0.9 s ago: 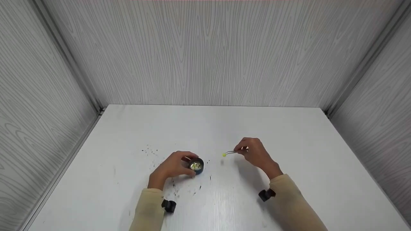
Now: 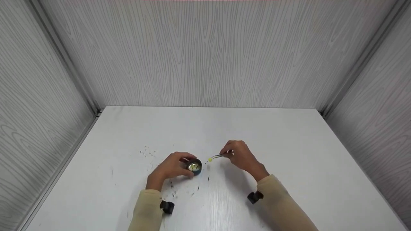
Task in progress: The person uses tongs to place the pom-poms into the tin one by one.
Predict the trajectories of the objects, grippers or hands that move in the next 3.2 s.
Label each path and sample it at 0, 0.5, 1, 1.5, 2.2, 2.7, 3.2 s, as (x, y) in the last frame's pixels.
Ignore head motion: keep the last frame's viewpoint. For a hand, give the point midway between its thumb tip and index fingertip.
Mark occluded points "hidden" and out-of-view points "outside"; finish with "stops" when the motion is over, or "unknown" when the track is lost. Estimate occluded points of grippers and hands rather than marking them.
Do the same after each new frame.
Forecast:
metal tweezers: (222, 155) (216, 157) (212, 159) (211, 161) (215, 160) (225, 157) (243, 151)
small yellow pom-pom: (210, 160) (204, 163) (202, 163) (199, 165) stops
right hand: (219, 152) (213, 154) (210, 155) (208, 157) (211, 157) (221, 155) (239, 149)

